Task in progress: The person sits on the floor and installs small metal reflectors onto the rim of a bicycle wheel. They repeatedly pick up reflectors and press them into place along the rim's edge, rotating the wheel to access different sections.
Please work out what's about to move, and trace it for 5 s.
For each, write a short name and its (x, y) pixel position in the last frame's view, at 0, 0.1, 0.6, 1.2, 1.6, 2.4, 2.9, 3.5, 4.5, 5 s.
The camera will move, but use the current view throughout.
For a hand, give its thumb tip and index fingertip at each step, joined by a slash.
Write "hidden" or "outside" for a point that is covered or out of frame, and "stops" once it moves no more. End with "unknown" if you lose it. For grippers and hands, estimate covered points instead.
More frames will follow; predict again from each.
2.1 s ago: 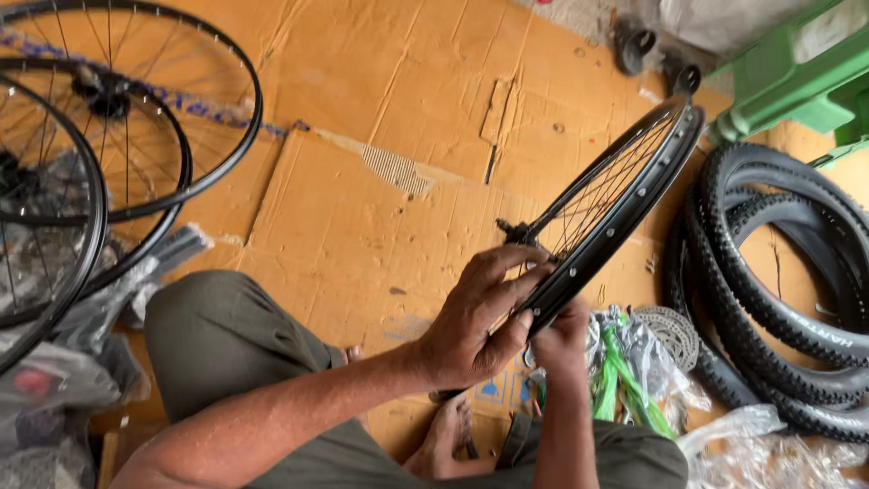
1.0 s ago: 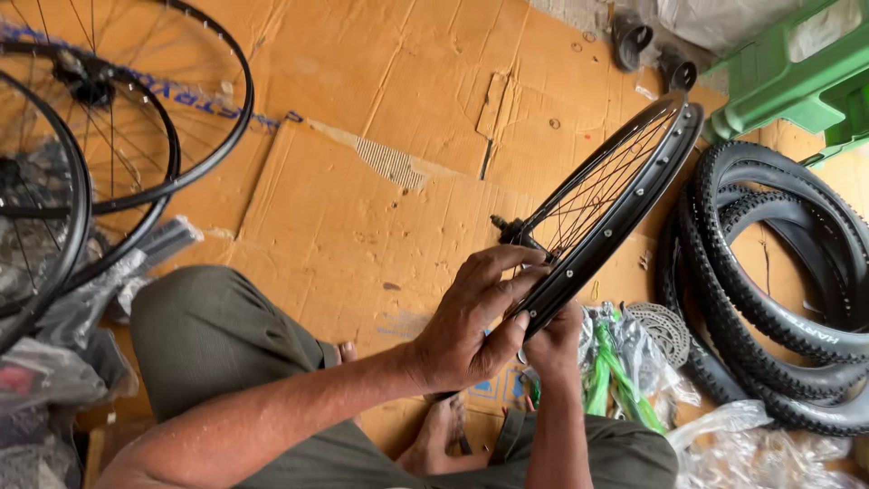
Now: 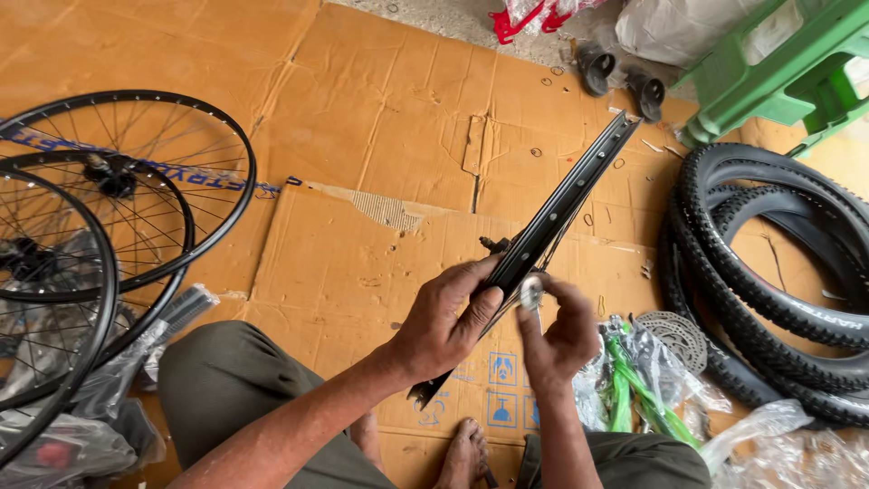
black spoked bicycle wheel: (540, 242) (544, 245) (537, 250) (555, 241) (553, 237) (545, 251) (548, 256) (531, 252) (525, 251) (527, 242)
small round silver spoke wrench: (531, 291) (529, 290) (519, 289) (506, 288) (498, 284) (497, 291) (497, 295) hidden hidden hidden
left hand: (496, 297)/(503, 265) (503, 297)/(511, 254) (494, 293)/(502, 254) (494, 282)/(505, 246) (493, 287)/(506, 248) (494, 286)/(506, 247) (499, 291)/(513, 253) (485, 290)/(495, 251) (486, 294)/(500, 254) (486, 298)/(498, 258)
right hand: (518, 306)/(537, 285) (509, 309)/(522, 286) (515, 291)/(487, 274) (520, 289)/(498, 267) (491, 289)/(485, 266) (497, 293)/(500, 266) (475, 287)/(481, 268) (483, 295)/(490, 265) (488, 303)/(496, 279) (500, 288)/(500, 268)

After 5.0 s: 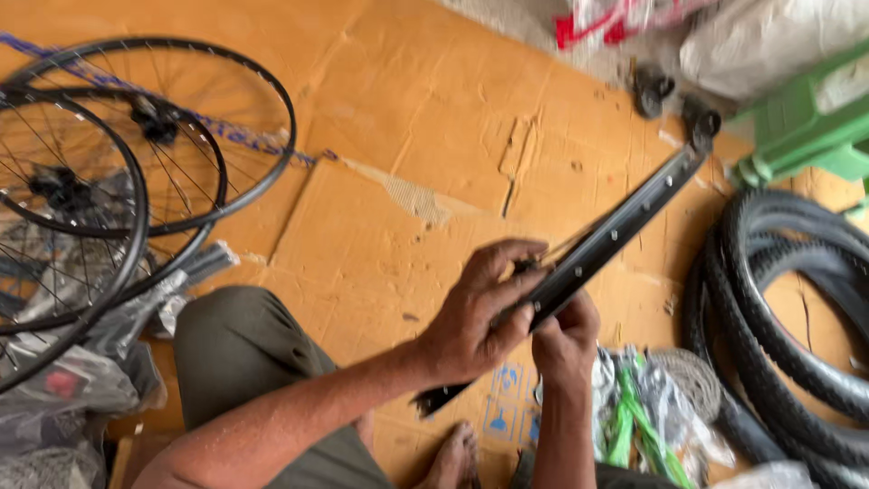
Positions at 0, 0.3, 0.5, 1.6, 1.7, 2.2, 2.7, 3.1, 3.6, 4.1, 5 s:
black spoked bicycle wheel: (577, 265) (576, 269) (576, 272) (580, 275) (576, 279) (599, 271) (603, 282) (610, 279) (618, 278) (594, 278) (589, 272)
small round silver spoke wrench: hidden hidden hidden hidden hidden hidden (525, 316) (525, 311) (512, 317) (515, 340) hidden
left hand: (526, 316)/(543, 276) (524, 314)/(546, 276) (522, 308)/(542, 272) (530, 316)/(549, 281) (529, 314)/(544, 275) (528, 308)/(537, 286) (531, 299)/(547, 266) (532, 300)/(549, 269) (532, 302)/(551, 273) (529, 314)/(550, 275) (533, 325)/(559, 280)
right hand: (536, 308)/(539, 287) (518, 308)/(525, 285) (532, 327)/(531, 296) (518, 305)/(527, 297) (541, 330)/(536, 307) (551, 289)/(552, 280) (532, 327)/(522, 307) (513, 322)/(527, 304) (503, 310)/(509, 294) (510, 346)/(520, 307) (537, 328)/(557, 301)

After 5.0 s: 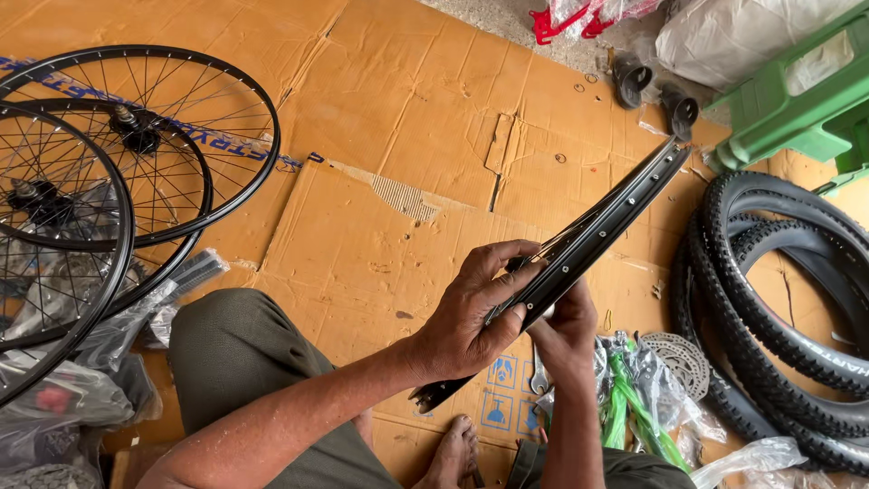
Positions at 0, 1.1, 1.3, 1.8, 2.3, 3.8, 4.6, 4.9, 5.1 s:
black spoked bicycle wheel: (573, 255) (571, 239) (566, 240) (575, 235) (576, 238) (595, 256) (598, 253) (599, 265) (579, 259)
left hand: (520, 310)/(543, 264) (524, 312)/(541, 269) (522, 311)/(540, 269) (528, 310)/(540, 272) (530, 311)/(542, 271) (531, 282)/(542, 258) (529, 286)/(540, 259) (529, 286)/(541, 259) (521, 285)/(537, 259)
right hand: (522, 311)/(541, 284) (529, 307)/(543, 296) (563, 340)/(562, 315) (572, 321)/(565, 300) (542, 328)/(549, 305) (517, 294)/(504, 266) (497, 293)/(488, 270) (486, 284)/(500, 267) (534, 330)/(520, 276)

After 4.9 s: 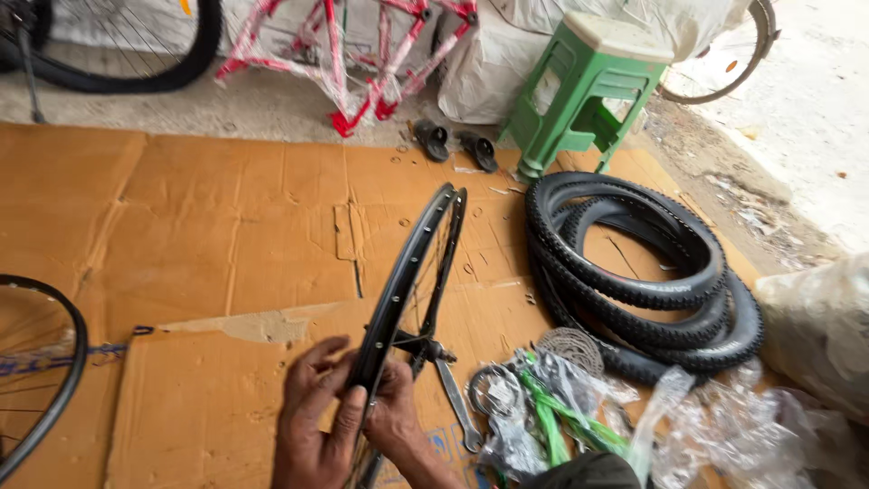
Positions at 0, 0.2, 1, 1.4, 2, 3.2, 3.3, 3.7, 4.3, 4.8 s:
black spoked bicycle wheel: (407, 326) (385, 332) (364, 332) (358, 324) (359, 322) (369, 336) (373, 336) (393, 314) (407, 312) (402, 320)
left hand: (355, 378)/(357, 346) (344, 382)/(349, 350) (343, 390)/(339, 355) (342, 388)/(338, 352) (343, 391)/(341, 355) (343, 394)/(332, 363) (350, 398)/(329, 358) (352, 382)/(324, 337) (345, 372)/(351, 342) (340, 382)/(346, 354)
right hand: (339, 385)/(347, 362) (391, 409)/(361, 364) (378, 391)/(384, 373) (377, 377)/(374, 355) (383, 384)/(378, 364) (375, 386)/(369, 367) (355, 390)/(359, 361) (347, 394)/(353, 370) (351, 432)/(351, 396) (363, 460)/(364, 418)

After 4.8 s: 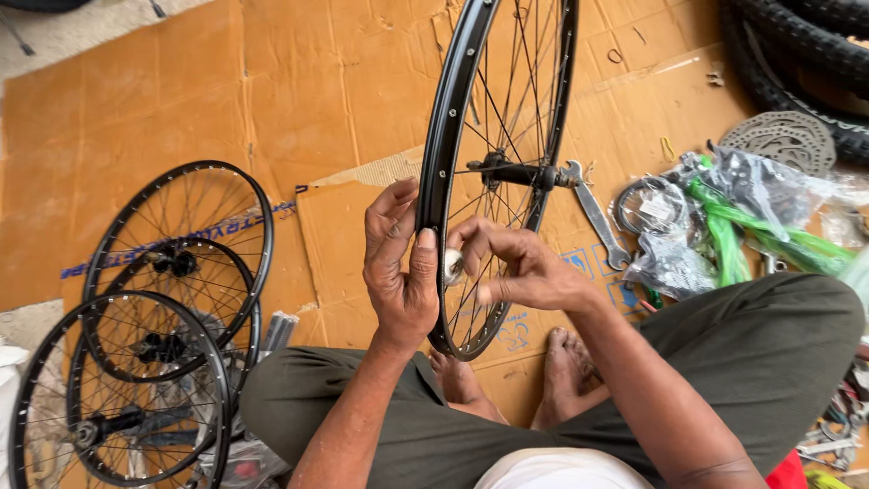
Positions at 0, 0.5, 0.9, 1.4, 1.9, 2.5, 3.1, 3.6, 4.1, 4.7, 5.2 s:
black spoked bicycle wheel: (500, 156) (489, 162) (474, 188) (461, 172) (437, 177) (436, 169) (450, 165) (451, 157) (449, 160) (453, 159) (464, 180)
small round silver spoke wrench: (452, 265) (460, 255) (469, 240) hidden hidden hidden hidden hidden hidden hidden (515, 181)
left hand: (432, 234)/(436, 202) (436, 228)/(433, 187) (443, 235)/(446, 196) (448, 267)/(441, 208) (437, 274)/(424, 225) (440, 275)/(427, 227) (449, 280)/(439, 230) (452, 282)/(446, 232) (451, 281)/(443, 234) (452, 280)/(445, 236) (444, 249)/(445, 215)
right hand: (471, 302)/(472, 263) (441, 257)/(450, 234) (470, 263)/(470, 231) (476, 248)/(481, 232) (501, 244)/(503, 224) (499, 244)/(509, 230) (502, 250)/(508, 226) (523, 252)/(510, 235) (506, 255)/(514, 235) (491, 248)/(494, 238) (507, 195)/(508, 187)

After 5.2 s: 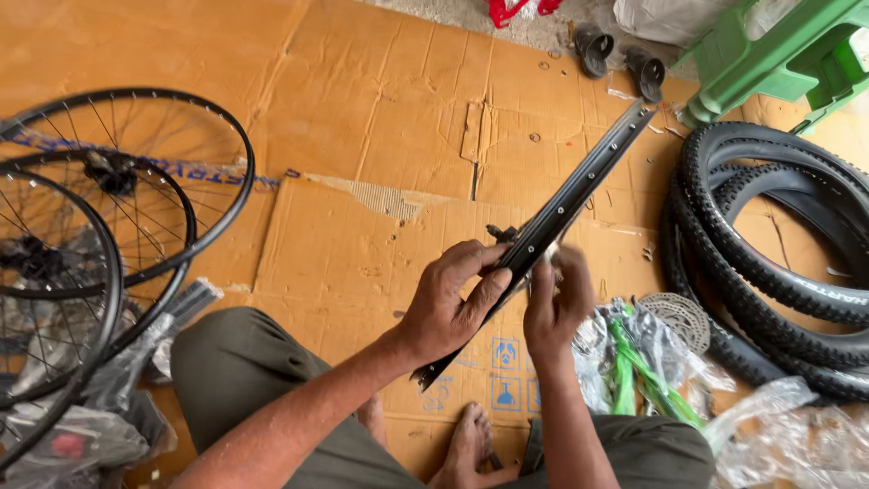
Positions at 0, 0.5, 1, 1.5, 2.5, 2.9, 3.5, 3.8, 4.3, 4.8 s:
black spoked bicycle wheel: (546, 231) (562, 220) (566, 215) (565, 230) (538, 224) (531, 233) (538, 226) (540, 229) stops
left hand: (506, 276)/(511, 251) (504, 271)/(515, 234) (502, 271)/(511, 241) (501, 274)/(513, 242) (487, 273)/(498, 236) (489, 276)/(499, 241) (489, 278)/(503, 242) (495, 281)/(505, 246) (488, 280)/(502, 245) (495, 285)/(507, 248)
right hand: (543, 260)/(542, 255) (505, 272)/(493, 265) (498, 290)/(502, 270) (501, 286)/(501, 267) (496, 290)/(502, 262) (503, 292)/(507, 261) (478, 273)/(480, 258) (489, 271)/(494, 255) (480, 277)/(485, 267) (506, 290)/(507, 266)

